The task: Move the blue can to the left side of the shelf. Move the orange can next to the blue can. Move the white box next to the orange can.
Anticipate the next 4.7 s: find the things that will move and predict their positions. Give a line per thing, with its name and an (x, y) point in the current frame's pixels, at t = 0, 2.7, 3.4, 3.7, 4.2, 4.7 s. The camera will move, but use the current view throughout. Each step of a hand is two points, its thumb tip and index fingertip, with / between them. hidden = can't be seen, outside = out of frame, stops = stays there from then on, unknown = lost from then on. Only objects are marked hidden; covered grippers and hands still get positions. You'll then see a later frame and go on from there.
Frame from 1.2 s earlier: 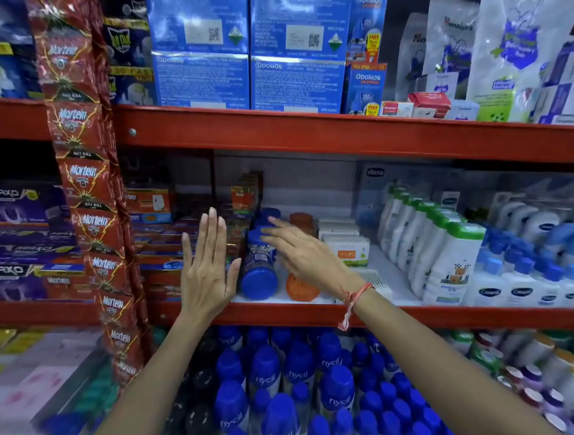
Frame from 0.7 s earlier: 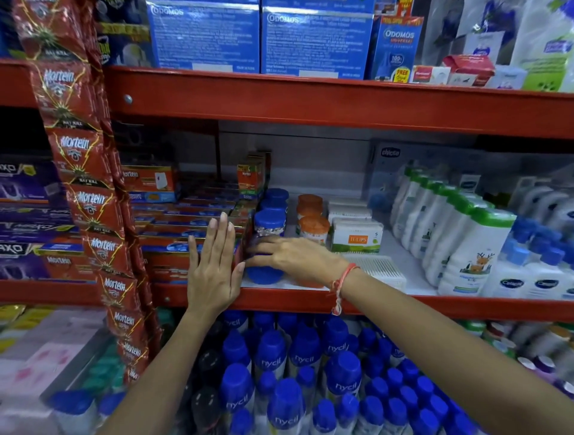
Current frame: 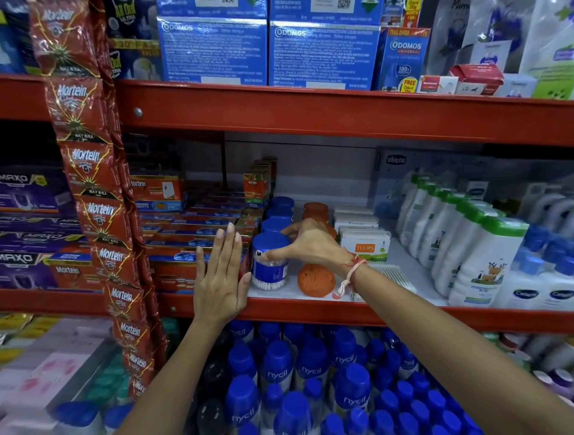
orange-lidded cotton bud can: (316, 279) (313, 267) stops
white cotton swab box: (389, 279) (389, 279) (391, 287) (391, 280) (387, 282) (397, 290)
left hand: (246, 265)/(235, 230) (260, 267)/(248, 233) (266, 271)/(253, 235) (267, 270)/(252, 235) (265, 279)/(248, 243) (256, 270)/(237, 235)
right hand: (264, 254)/(283, 236) (365, 299)/(379, 296) (377, 294)/(365, 257) (374, 293)/(367, 251) (372, 298)/(373, 249) (348, 280)/(369, 242)

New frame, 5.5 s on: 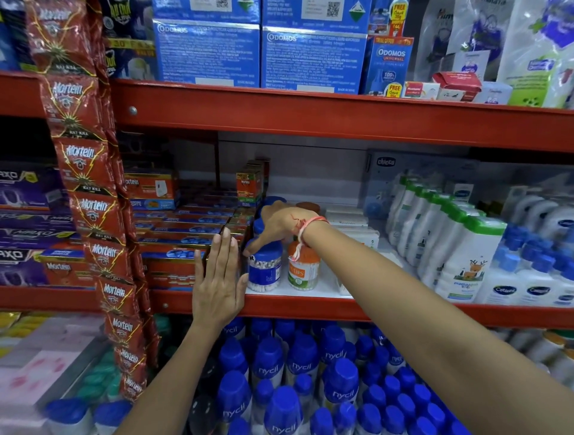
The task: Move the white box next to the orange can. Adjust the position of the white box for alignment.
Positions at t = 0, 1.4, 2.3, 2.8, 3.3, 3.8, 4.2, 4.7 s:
white cotton swab box: (343, 284) (343, 284) (343, 284) (343, 284) (343, 284) (405, 275) stops
left hand: (243, 268)/(229, 235) (240, 268)/(229, 236) (240, 267)/(229, 236) (240, 268)/(229, 236) (328, 234)/(325, 236) (347, 237)/(336, 264) (357, 272)/(350, 265) (339, 278)/(336, 259)
right hand: (245, 251)/(267, 234) (266, 252)/(275, 232) (300, 254)/(310, 237) (303, 254)/(314, 239) (377, 242)/(397, 252) (387, 253)/(396, 265) (391, 272)/(397, 262) (380, 281)/(395, 263)

